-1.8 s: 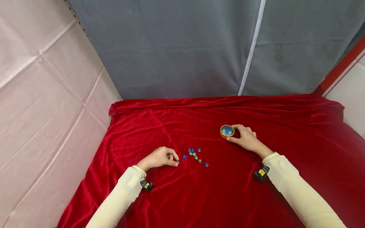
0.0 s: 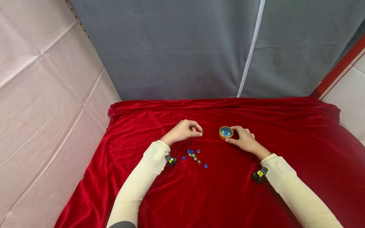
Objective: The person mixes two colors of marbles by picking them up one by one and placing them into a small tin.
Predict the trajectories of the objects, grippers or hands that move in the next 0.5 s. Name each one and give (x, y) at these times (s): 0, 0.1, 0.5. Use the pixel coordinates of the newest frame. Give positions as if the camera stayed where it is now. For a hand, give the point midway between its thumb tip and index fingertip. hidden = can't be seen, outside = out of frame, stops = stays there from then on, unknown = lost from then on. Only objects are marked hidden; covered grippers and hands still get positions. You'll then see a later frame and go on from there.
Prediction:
green glass marble: (201, 132) (205, 129) (214, 125)
left hand: (202, 134) (205, 132) (214, 127)

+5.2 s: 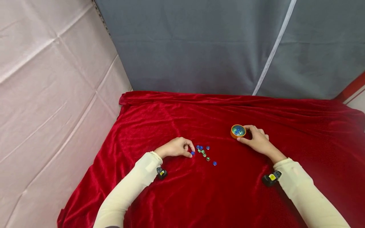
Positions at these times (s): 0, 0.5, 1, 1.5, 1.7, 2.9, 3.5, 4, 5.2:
blue glass marble: (193, 153) (193, 153) (202, 144) (216, 136) (223, 133) hidden hidden hidden hidden
left hand: (192, 156) (193, 156) (202, 148) (216, 138) (224, 135) (232, 130) (217, 129) (209, 136) (198, 148)

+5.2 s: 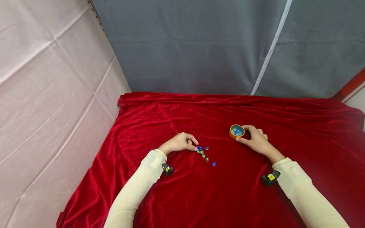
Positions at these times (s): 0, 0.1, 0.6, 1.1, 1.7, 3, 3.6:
blue glass marble: (198, 148) (198, 148) (198, 148) (197, 147) (205, 135) hidden hidden
left hand: (197, 148) (197, 149) (196, 150) (197, 149) (206, 138) (240, 126) (230, 128)

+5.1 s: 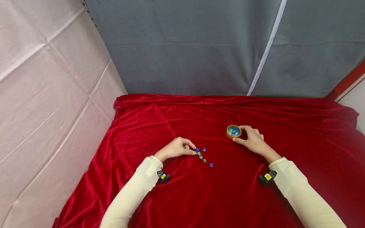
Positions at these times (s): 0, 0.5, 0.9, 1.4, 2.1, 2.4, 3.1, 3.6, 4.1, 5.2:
green glass marble: (196, 152) (195, 152) (196, 152) (198, 148) (216, 134) (223, 129) hidden hidden hidden hidden
left hand: (195, 153) (196, 154) (196, 154) (198, 149) (217, 136) (223, 130) (232, 128) (227, 127) (215, 130) (198, 149)

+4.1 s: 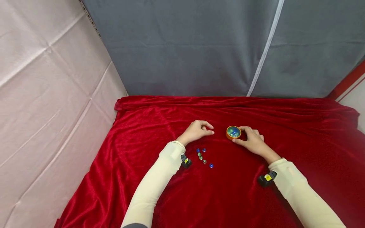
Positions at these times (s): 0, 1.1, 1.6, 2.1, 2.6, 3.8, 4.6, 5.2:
blue glass marble: (198, 151) (198, 151) (198, 151) (198, 150) (198, 148) (228, 133) hidden hidden
left hand: (214, 131) (198, 150) (198, 151) (198, 152) (198, 149) (229, 134) (238, 128) (234, 130)

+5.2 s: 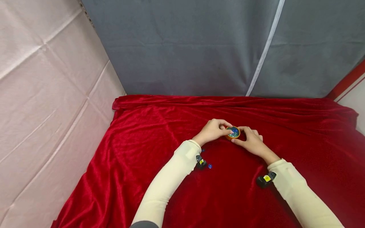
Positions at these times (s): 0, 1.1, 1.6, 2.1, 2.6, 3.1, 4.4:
green glass marble: (198, 155) (198, 155) (198, 155) (198, 155) (197, 155) hidden (218, 135)
left hand: (233, 130) (207, 147) (200, 152) (199, 155) (198, 156) unknown

